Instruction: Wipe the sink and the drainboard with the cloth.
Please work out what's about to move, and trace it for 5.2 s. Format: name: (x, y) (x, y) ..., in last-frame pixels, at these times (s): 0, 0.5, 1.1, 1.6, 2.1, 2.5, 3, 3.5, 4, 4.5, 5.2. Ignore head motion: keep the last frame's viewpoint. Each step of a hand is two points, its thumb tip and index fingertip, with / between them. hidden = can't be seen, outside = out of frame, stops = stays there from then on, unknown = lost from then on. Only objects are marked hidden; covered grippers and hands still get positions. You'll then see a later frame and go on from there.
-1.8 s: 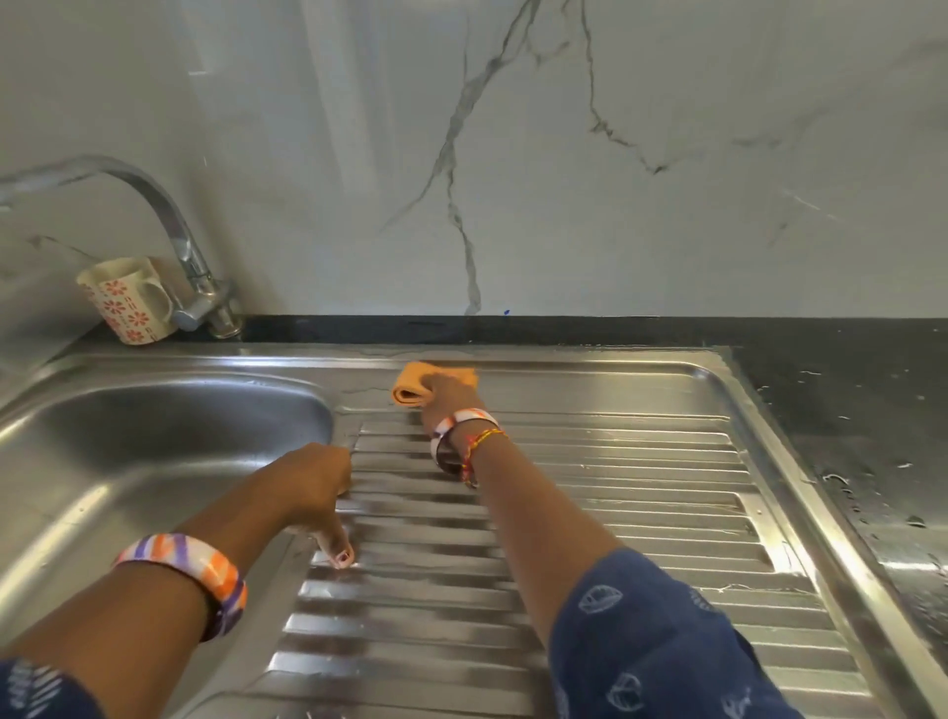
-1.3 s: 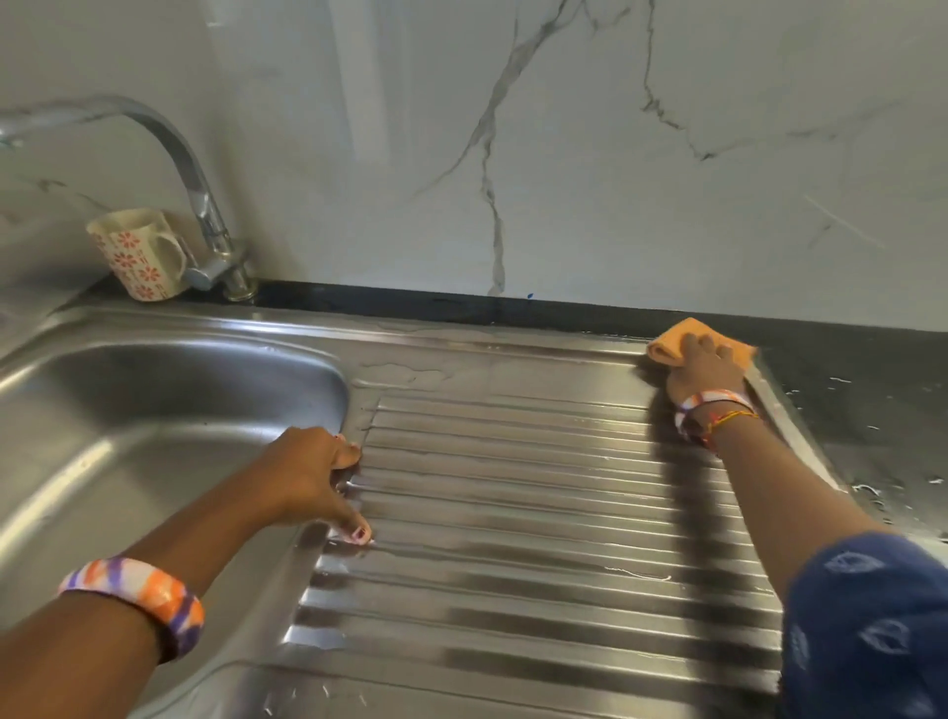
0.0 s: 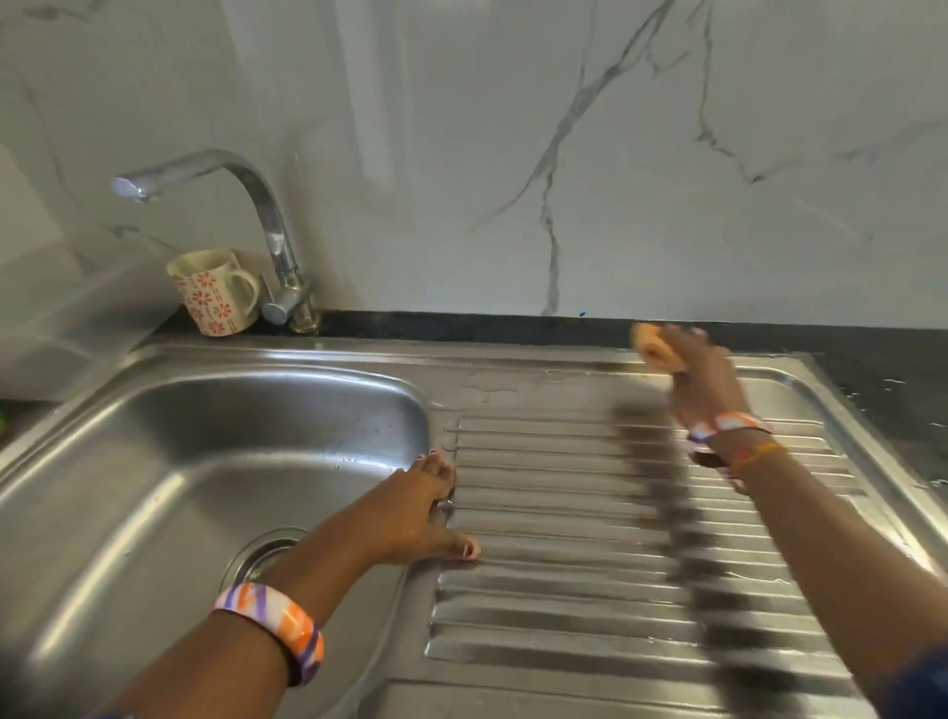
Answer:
orange cloth: (659, 347) (505, 375) (615, 385) (374, 397) (831, 465) (814, 450) (512, 435) (580, 379) (766, 426) (578, 406) (409, 502)
left hand: (478, 544)/(455, 456) (452, 538)/(449, 465) (435, 560)/(445, 499) (430, 558)/(429, 514) (435, 493)/(445, 484) (422, 563)/(431, 493) (433, 559)/(413, 501) (433, 566)/(392, 536) (442, 541)/(414, 546) (422, 564)/(411, 574) (396, 628)/(346, 671)
right hand: (650, 393)/(636, 357) (501, 396)/(489, 373) (615, 393)/(594, 381) (395, 385)/(387, 383) (820, 431)/(834, 408) (785, 465)/(789, 442) (500, 450)/(492, 444) (596, 364)/(592, 351) (730, 433)/(776, 399) (562, 416)/(596, 389) (387, 521)/(390, 490)

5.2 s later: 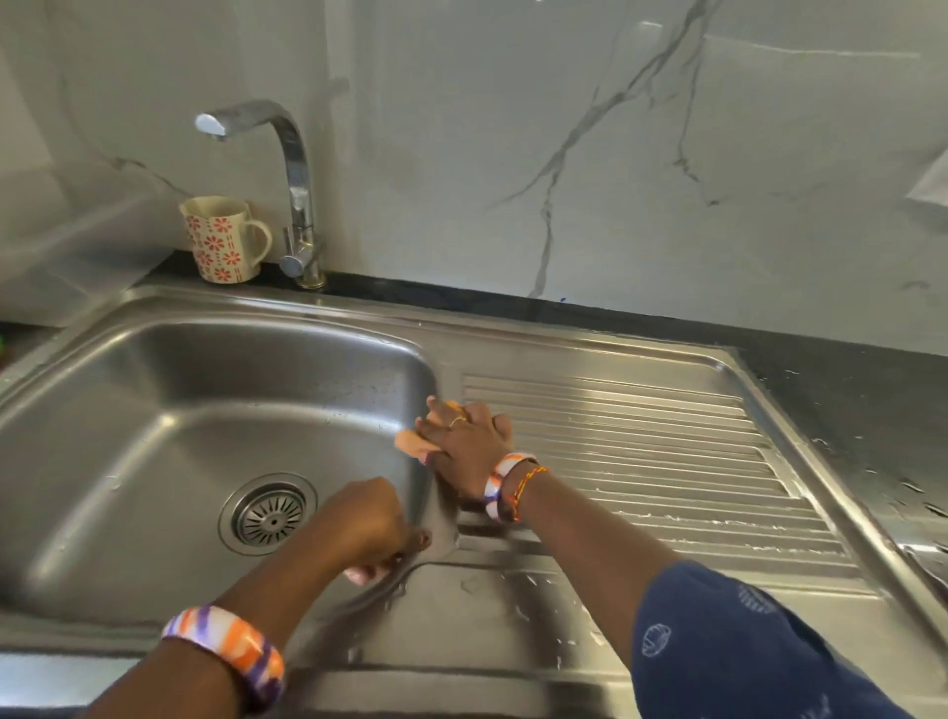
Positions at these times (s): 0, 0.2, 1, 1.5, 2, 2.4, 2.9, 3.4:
orange cloth: (430, 437) (434, 463) (712, 337) (751, 393) (882, 554) outside outside (783, 538)
left hand: (426, 533)/(392, 560) (429, 542)/(391, 534) (617, 487)/(589, 425) (613, 486)/(587, 441) (592, 488)/(575, 443) (432, 553)/(415, 552) (284, 601)/(274, 619) (313, 586)/(298, 576)
right hand: (414, 450)/(409, 429) (436, 464)/(431, 466) (726, 337)/(711, 309) (763, 413)/(728, 388) (888, 579)/(839, 538) outside/(814, 678) outside/(436, 691) (843, 613)/(813, 570)

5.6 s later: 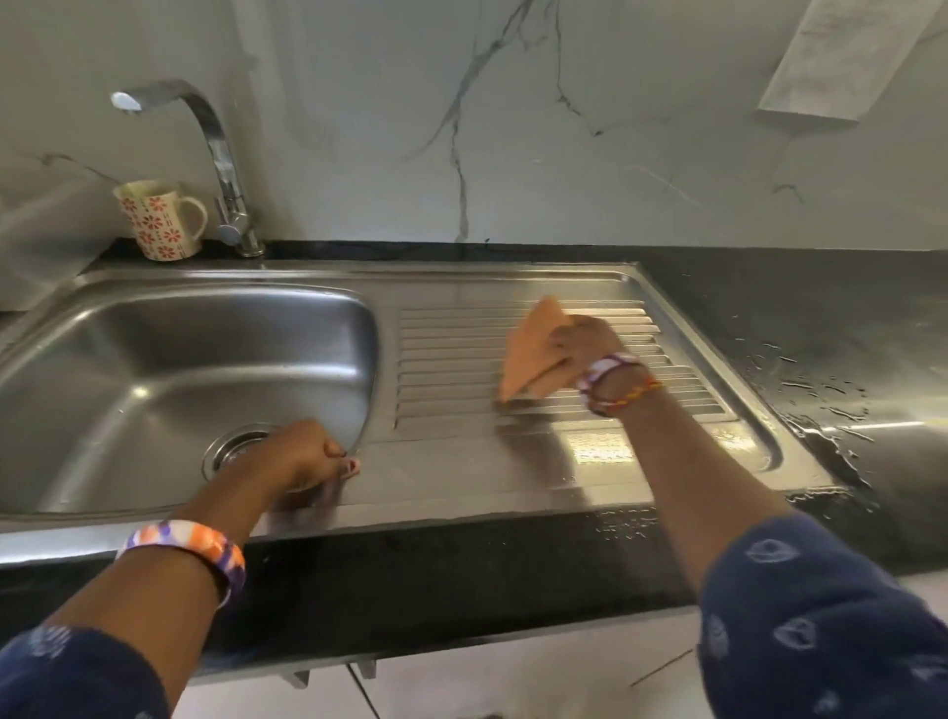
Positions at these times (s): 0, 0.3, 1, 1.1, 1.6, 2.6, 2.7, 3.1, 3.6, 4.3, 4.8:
orange cloth: hidden (670, 386) (491, 378) (426, 380) (502, 345) (649, 339) (605, 340) (419, 347) (548, 323) (626, 314) (509, 302)
left hand: (360, 455)/(341, 471) (358, 460)/(338, 473) (367, 462)/(345, 483) (366, 462)/(341, 482) (371, 464)/(348, 457) (406, 425)/(379, 414) (407, 426)/(379, 413) (408, 421)/(384, 409) (397, 432)/(378, 396) (398, 418)/(378, 390) (402, 420)/(383, 389)

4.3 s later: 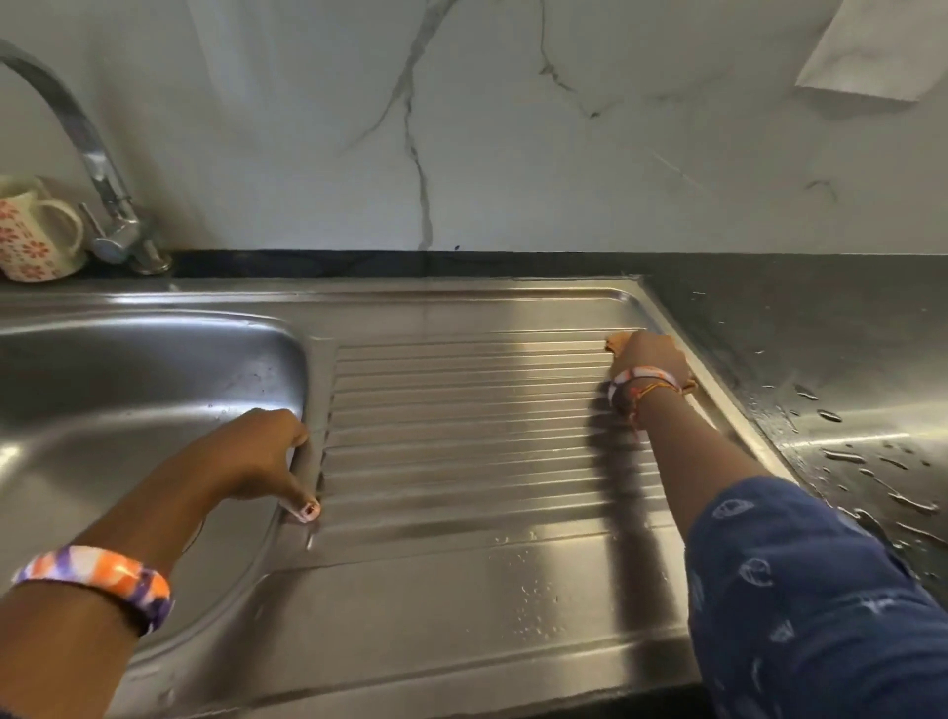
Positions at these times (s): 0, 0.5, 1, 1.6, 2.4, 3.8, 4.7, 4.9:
orange cloth: (625, 348) (478, 336) (318, 391) (225, 626) (783, 634) outside outside outside
left hand: (321, 512)/(301, 466) (325, 516)/(308, 463) (314, 495)/(269, 516) (172, 611)/(138, 641) (227, 602)/(213, 603) outside outside outside
right hand: (623, 350)/(628, 350) (465, 348)/(451, 334) (353, 400)/(316, 375) (268, 619)/(223, 593) (799, 662)/(761, 627) outside outside outside

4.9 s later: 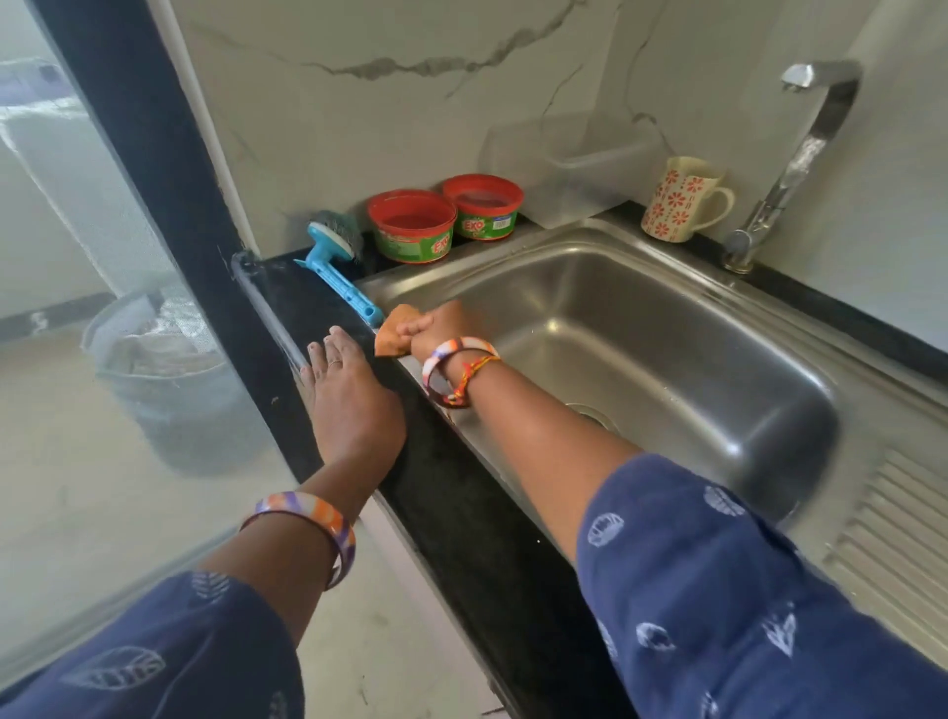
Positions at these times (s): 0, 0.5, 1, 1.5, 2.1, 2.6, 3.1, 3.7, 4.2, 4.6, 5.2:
orange cloth: (397, 332) (673, 541) (632, 583) (479, 433) (392, 372) (377, 314) (417, 344) (353, 335) (478, 274) (537, 242) (619, 249)
blue scrub brush: (332, 270) (332, 270) (332, 270) (332, 270) (319, 254) (317, 246) (310, 252) stops
left hand: (355, 390)/(322, 322) (366, 378)/(357, 294) (382, 373)/(380, 328) (377, 359)/(370, 308) (358, 268)/(361, 278) (345, 271)/(350, 277) (337, 305)/(346, 280) (359, 262)/(403, 254) (429, 281)/(446, 280) (484, 282)/(498, 261) (482, 278)/(507, 248)
right hand: (413, 333)/(411, 335) (687, 559)/(657, 483) (648, 586)/(620, 538) (501, 445)/(485, 407) (401, 374)/(387, 345) (389, 316)/(385, 299) (422, 327)/(416, 299) (355, 315)/(372, 306) (478, 274)/(478, 269) (544, 235)/(555, 249) (620, 249)/(635, 254)

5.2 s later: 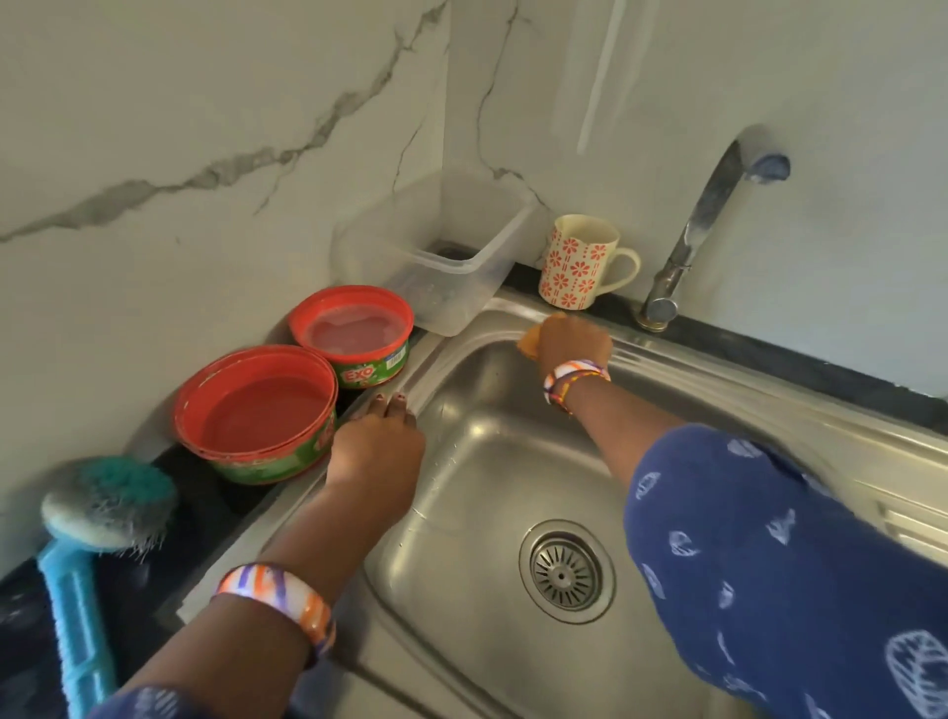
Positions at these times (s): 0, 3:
orange cloth: (539, 338) (844, 577)
left hand: (398, 445)/(414, 387) (507, 649)/(496, 642)
right hand: (544, 341)/(557, 338) (840, 575)/(873, 589)

